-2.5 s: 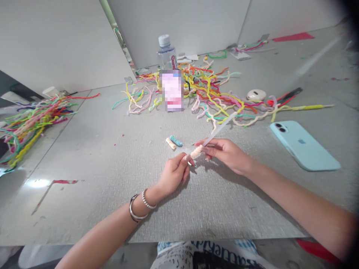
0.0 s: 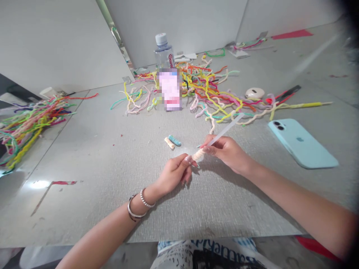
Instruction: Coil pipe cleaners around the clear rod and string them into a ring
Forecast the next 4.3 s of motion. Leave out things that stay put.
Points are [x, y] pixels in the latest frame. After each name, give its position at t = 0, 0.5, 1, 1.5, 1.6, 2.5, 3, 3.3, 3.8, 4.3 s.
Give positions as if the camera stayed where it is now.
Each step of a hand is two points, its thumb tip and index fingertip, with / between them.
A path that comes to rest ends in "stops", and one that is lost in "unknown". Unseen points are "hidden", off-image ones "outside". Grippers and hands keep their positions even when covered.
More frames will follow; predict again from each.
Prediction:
left hand: [191, 157]/[195, 167] [194, 161]/[192, 164] [192, 158]/[191, 161] [189, 154]/[194, 164] [189, 154]/[194, 164] [192, 159]/[190, 161] [191, 157]/[188, 160] [191, 159]/[188, 161] [189, 155]/[188, 159] [191, 155]/[192, 163]
right hand: [200, 147]/[203, 152] [198, 147]/[199, 149] [200, 145]/[195, 142] [203, 139]/[196, 144] [204, 138]/[196, 145] [203, 139]/[196, 145] [205, 141]/[194, 140] [203, 142]/[191, 143] [205, 145]/[192, 144] [202, 144]/[195, 148]

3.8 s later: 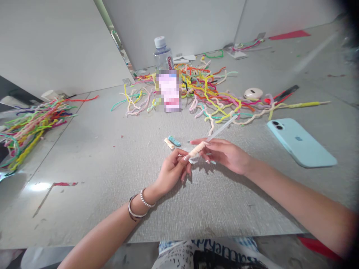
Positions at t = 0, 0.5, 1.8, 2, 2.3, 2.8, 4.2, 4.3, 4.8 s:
left hand: [189, 155]/[188, 159] [190, 155]/[191, 163] [188, 157]/[189, 159] [187, 156]/[188, 158] [186, 156]/[187, 158] [186, 160]/[187, 161] [185, 150]/[190, 161] [187, 151]/[191, 162] [190, 155]/[190, 168]
right hand: [204, 145]/[192, 144] [201, 145]/[194, 148] [203, 144]/[202, 144] [202, 146]/[202, 146] [201, 147]/[203, 148] [200, 148]/[201, 148] [200, 144]/[198, 144] stops

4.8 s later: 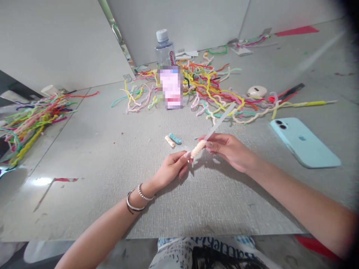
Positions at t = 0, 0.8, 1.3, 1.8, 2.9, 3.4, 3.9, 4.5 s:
clear plastic rod: [212, 131] [213, 132] [211, 135] [195, 147] [204, 144] [259, 106] [215, 127] [221, 146]
cream pipe cleaner coil: [197, 148] [198, 148] [199, 151] [192, 154] [192, 157] hidden hidden [184, 155]
left hand: [190, 153]/[191, 166] [194, 154]/[193, 160] [194, 158]/[193, 165] [194, 156]/[194, 165] [195, 155]/[191, 169] [194, 157]/[186, 171] [187, 152]/[181, 165] [186, 155]/[183, 163]
right hand: [204, 144]/[198, 144] [203, 143]/[202, 143] [203, 145]/[204, 148] [195, 152]/[190, 154] [202, 142]/[199, 146] [273, 92]/[277, 103] [233, 110]/[226, 122] [223, 125]/[220, 118]

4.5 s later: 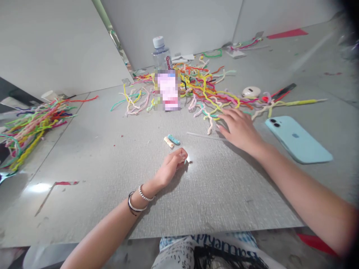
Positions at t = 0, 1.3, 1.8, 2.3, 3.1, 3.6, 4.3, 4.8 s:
teal pipe cleaner: [216, 117] [216, 122] [238, 97] [244, 110] [280, 86] [250, 107] [226, 125] [219, 131]
long wavy cream pipe cleaner: [254, 116] [263, 134] [253, 93] [239, 135] [247, 135] stops
curled pink pipe cleaner: [195, 106] [206, 113] [211, 86] [233, 103] stops
left hand: [185, 155]/[182, 163] [193, 156]/[188, 167] [193, 156]/[188, 167] [191, 155]/[189, 166] [194, 158]/[190, 161] [192, 155]/[191, 156] [190, 152]/[186, 149] [190, 152]/[189, 151]
right hand: [220, 125]/[217, 118] [227, 129]/[222, 127] [241, 106]/[240, 104] [239, 109]/[241, 112] [248, 103]/[257, 97] [239, 117]/[241, 112] [219, 130]/[219, 131] [217, 129]/[215, 125]

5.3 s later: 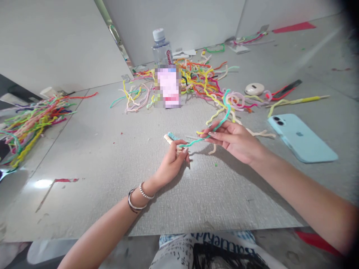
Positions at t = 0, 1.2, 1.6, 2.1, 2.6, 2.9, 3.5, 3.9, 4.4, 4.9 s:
cream pipe cleaner coil: [181, 151] [186, 156] [181, 150] [181, 153] [180, 151] [180, 151] [180, 153] [180, 154] [183, 158] [186, 159]
teal pipe cleaner: [217, 128] [214, 129] [218, 127] [221, 132] [232, 135] [230, 135] [228, 136] [215, 137] [227, 139] [235, 141]
left hand: [188, 148]/[188, 145] [193, 157]/[196, 154] [189, 152]/[187, 146] [188, 152]/[189, 148] [187, 151]/[187, 148] [187, 151]/[187, 148] [190, 152]/[190, 149] [190, 153]/[189, 150] [194, 157]/[193, 154] [197, 160]/[196, 156]
right hand: [211, 133]/[212, 129] [200, 145]/[198, 143] [206, 134]/[206, 132] [205, 139]/[207, 137] [204, 140]/[209, 142] [203, 141]/[209, 143] [202, 140]/[208, 141] [198, 147]/[206, 143] [199, 148]/[209, 147] [198, 148]/[210, 151]

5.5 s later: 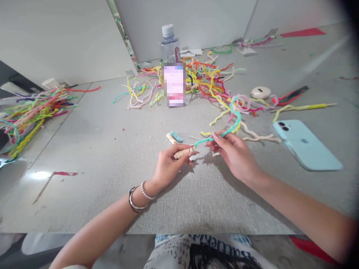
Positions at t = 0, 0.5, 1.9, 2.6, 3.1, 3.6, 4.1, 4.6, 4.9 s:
teal pipe cleaner: [225, 133] [226, 137] [215, 157] [212, 153] [216, 158] [211, 151] [202, 152] [205, 147] [205, 149]
right hand: [213, 135]/[211, 139] [214, 133]/[218, 137] [203, 155]/[208, 158] [207, 155]/[203, 154] [206, 154]/[205, 156] [208, 151]/[206, 152] [207, 153]/[204, 154] [208, 148]/[206, 150] [207, 150]/[204, 152]

